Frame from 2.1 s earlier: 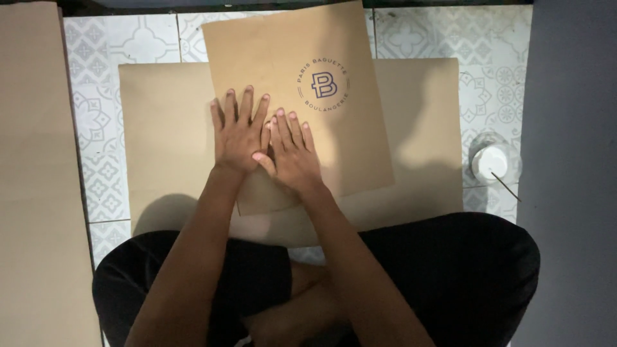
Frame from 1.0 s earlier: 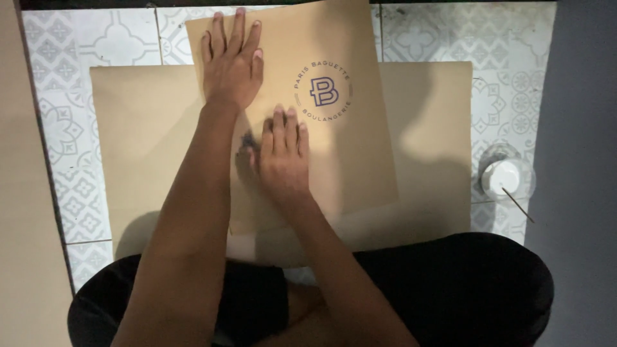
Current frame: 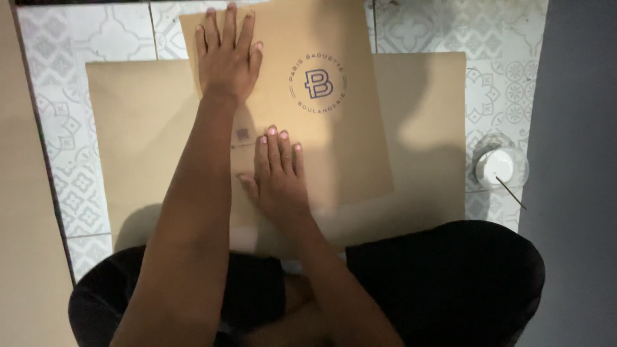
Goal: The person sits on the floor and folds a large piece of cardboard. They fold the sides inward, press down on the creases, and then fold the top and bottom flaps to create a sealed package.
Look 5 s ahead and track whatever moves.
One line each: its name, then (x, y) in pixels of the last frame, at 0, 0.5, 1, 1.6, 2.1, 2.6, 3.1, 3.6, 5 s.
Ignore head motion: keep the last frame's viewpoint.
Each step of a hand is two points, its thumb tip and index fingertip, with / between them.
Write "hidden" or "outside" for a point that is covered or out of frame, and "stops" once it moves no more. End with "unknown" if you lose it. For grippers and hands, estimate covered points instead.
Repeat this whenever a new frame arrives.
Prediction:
folded brown paper bag with logo and QR code: (290, 106) (290, 106) (290, 106) (290, 106) (290, 106) (292, 111) (297, 123) (303, 137) (296, 144)
left hand: (258, 44)/(250, 13) (266, 118)/(257, 85) (267, 117)/(259, 84) (269, 118)/(259, 86) (247, 116)/(236, 80) (229, 158)/(202, 135) (231, 162)/(207, 133) (239, 170)/(220, 135) (263, 220)/(252, 209)
right hand: (242, 176)/(263, 139) (244, 177)/(266, 140) (259, 228)/(275, 187) (285, 255)/(287, 215) (305, 215)/(304, 190) (348, 164)/(369, 159) (357, 170)/(398, 148) (392, 178)/(391, 172) (282, 214)/(286, 207)

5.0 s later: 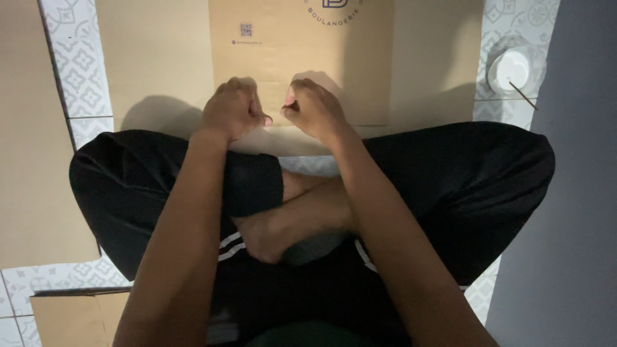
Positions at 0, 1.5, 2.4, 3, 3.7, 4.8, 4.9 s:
folded brown paper bag with logo and QR code: (301, 34) (303, 34) (303, 31) (302, 30) (301, 17) stops
left hand: (264, 120)/(254, 109) (265, 118)/(253, 106) (276, 124)/(253, 97) (277, 124)/(256, 97) (269, 110)/(256, 108) (287, 80)/(272, 41) (287, 79)/(274, 41)
right hand: (284, 109)/(288, 103) (284, 119)/(292, 91) (297, 114)/(296, 107) (290, 110)/(292, 107) (276, 110)/(295, 85) (266, 120)/(290, 90) (270, 122)/(293, 91)

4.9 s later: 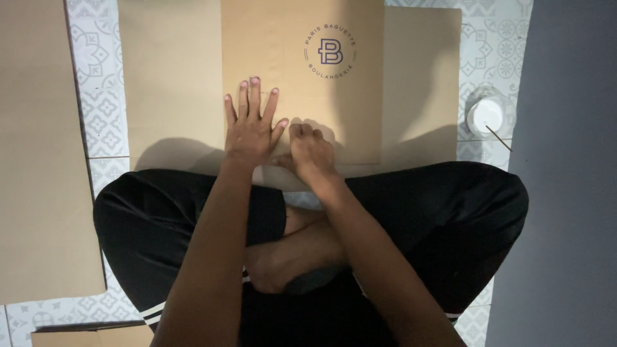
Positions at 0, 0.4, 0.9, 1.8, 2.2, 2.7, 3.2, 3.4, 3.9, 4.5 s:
folded brown paper bag with logo and QR code: (303, 69) (303, 69) (303, 69) (303, 69) (303, 69) (303, 69) (303, 69) (303, 69) (304, 85) (293, 77)
left hand: (289, 121)/(278, 89) (288, 121)/(278, 90) (284, 124)/(277, 90) (290, 134)/(277, 105) (295, 136)/(277, 91) (297, 135)/(278, 91) (290, 116)/(278, 90) (277, 100)/(269, 73) (235, 102)/(223, 100) (147, 102)/(128, 73)
right hand: (274, 160)/(295, 132) (280, 160)/(297, 135) (284, 119)/(287, 108) (242, 51)/(264, 22) (245, 32)/outside (251, 0)/outside (332, 26)/outside (378, 49)/(396, 47) (377, 89)/(381, 79) (419, 100)/(425, 85)

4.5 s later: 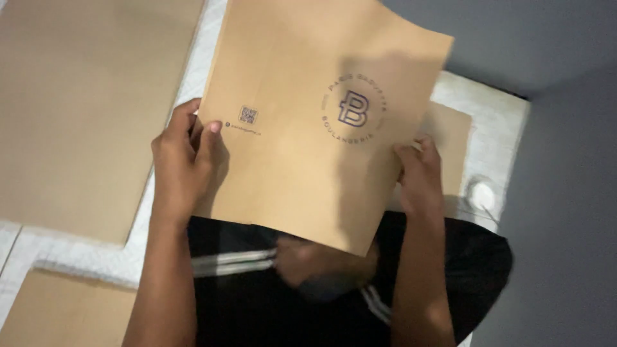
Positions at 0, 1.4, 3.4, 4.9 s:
folded brown paper bag with logo and QR code: (313, 120) (145, 252) outside hidden
left hand: (210, 126)/(202, 106) (102, 317)/(44, 332) outside (331, 156)/(318, 129)
right hand: (401, 147)/(405, 138) (229, 214)/(226, 178) (158, 328)/(145, 323) (406, 144)/(433, 141)

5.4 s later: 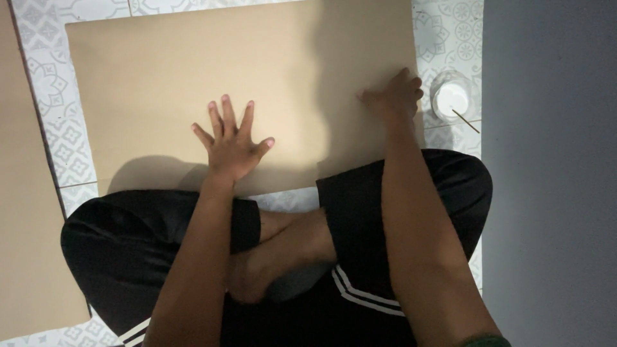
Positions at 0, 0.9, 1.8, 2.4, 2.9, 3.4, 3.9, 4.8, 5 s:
large brown kraft paper sheet: (251, 99) (219, 104) (210, 97) (208, 96) (262, 87) (268, 87) (253, 87) (237, 63) (253, 65)
left hand: (272, 137)/(250, 103) (248, 134)/(212, 107) (283, 146)/(269, 109) (276, 152)/(268, 113) (307, 184)/(291, 114) (281, 186)/(277, 132) (140, 135)/(72, 133) (20, 112)/(21, 124) (54, 113)/(50, 116)
right hand: (363, 97)/(405, 75) (385, 88)/(388, 70) (345, 86)/(338, 62) (282, 95)/(273, 78) (421, 61)/(411, 45) (421, 54)/(414, 41) (411, 71)/(408, 60) (442, 51)/(438, 49) (440, 57)/(435, 54)

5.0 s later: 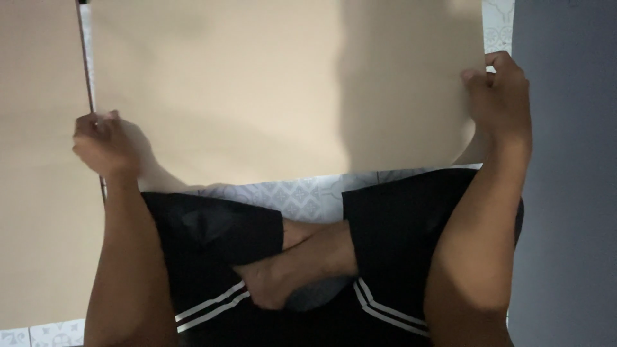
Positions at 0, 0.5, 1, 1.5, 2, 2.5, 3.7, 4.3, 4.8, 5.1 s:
large brown kraft paper sheet: (287, 79) (299, 95) (289, 97) (271, 102) (264, 99) (246, 100) (246, 101) (245, 103) (247, 105) (248, 109)
left hand: (110, 116)/(107, 119) (236, 127)/(228, 91) (308, 156)/(328, 135) (300, 135)/(298, 129) (246, 104)/(261, 111) (250, 122)/(251, 118) (255, 123)/(247, 117) (271, 129)/(245, 99) (271, 129)/(249, 97) (286, 135)/(271, 101)
right hand: (472, 75)/(467, 72) (449, 74)/(444, 54) (383, 85)/(377, 54) (280, 128)/(285, 106) (262, 135)/(274, 115) (306, 104)/(327, 76) (313, 112)/(337, 74) stops

